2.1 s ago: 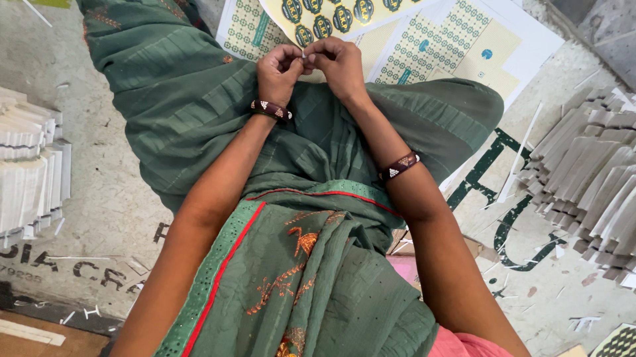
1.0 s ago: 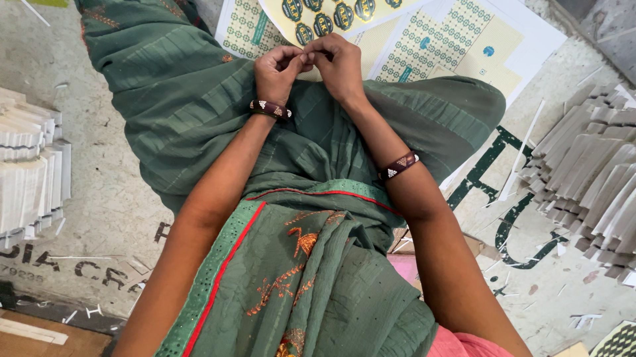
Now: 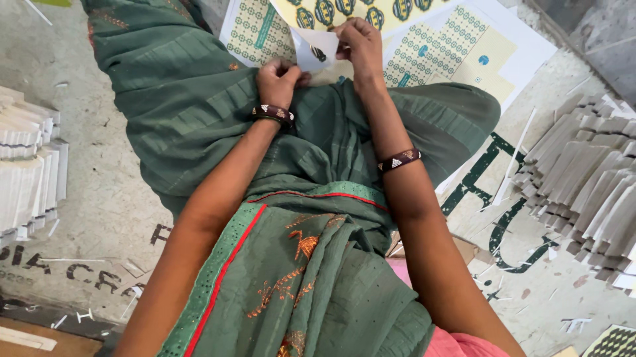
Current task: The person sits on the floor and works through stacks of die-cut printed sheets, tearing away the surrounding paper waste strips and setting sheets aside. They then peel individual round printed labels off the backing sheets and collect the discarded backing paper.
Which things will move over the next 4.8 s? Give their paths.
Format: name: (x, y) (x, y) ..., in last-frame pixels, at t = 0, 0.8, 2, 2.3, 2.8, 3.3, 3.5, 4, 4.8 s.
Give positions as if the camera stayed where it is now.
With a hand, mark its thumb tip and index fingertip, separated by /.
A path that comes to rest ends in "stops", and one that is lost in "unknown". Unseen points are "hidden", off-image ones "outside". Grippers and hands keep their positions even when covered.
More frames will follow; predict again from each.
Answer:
yellow sheet of dark oval labels: (353, 14) (385, 4) (392, 3) (397, 5) (398, 4) (400, 3) (400, 3) (401, 6) outside
left hand: (301, 58)/(299, 64) (303, 37)/(295, 25) (301, 50)/(308, 17) (307, 30)/(311, 17) (298, 33)/outside (312, 12)/outside outside outside outside
right hand: (341, 23)/(338, 30) (336, 33)/(326, 36) (333, 33)/(306, 18) (332, 11)/(325, 5) (336, 17)/outside (343, 11)/outside (329, 2)/outside (340, 13)/outside (338, 15)/outside

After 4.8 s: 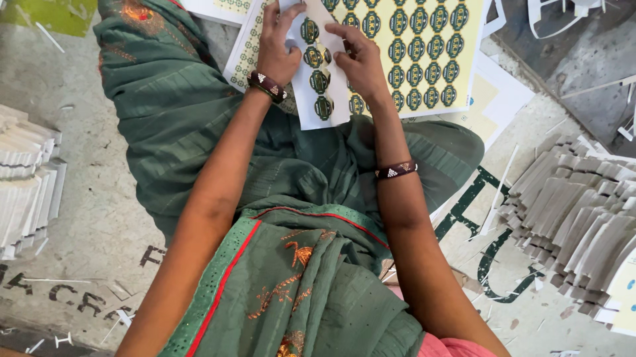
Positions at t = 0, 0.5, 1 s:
right hand: (335, 56)/(327, 26) (335, 50)/(332, 19) (332, 46)/(334, 16)

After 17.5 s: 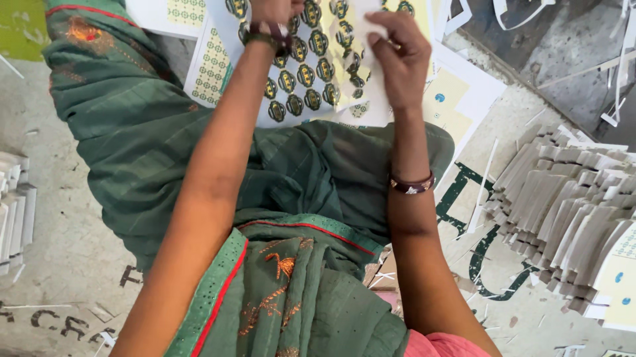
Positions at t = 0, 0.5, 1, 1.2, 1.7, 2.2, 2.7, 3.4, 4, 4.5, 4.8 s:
right hand: (371, 36)/(368, 20) (346, 48)/(340, 50) (365, 21)/(369, 33) (360, 23)/(364, 36) (327, 45)/(334, 53) (328, 45)/(335, 55) (351, 35)/(351, 46) (385, 21)/(383, 33) (346, 48)/(349, 59) (343, 41)/(354, 55) (385, 17)/(382, 22)

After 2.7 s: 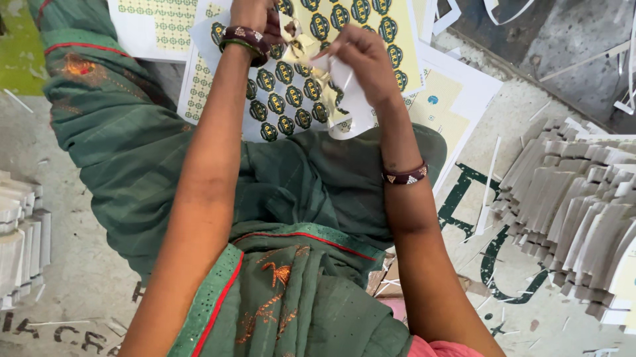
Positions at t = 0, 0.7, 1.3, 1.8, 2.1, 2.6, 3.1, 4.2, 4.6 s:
left hand: outside/(283, 0) (274, 6)/outside (313, 18)/(301, 18) (305, 15)/(303, 16) (287, 15)/(291, 25) (317, 27)/(305, 46) (312, 42)/(311, 46) (300, 47)/(297, 35) (329, 40)/(320, 29)
right hand: (335, 45)/(336, 56) (367, 28)/(367, 40) (330, 59)/(335, 69) (328, 51)/(340, 64) (368, 24)/(365, 29) (364, 29)/(363, 39) (345, 42)/(348, 54) (387, 18)/(385, 28) (349, 37)/(350, 34)

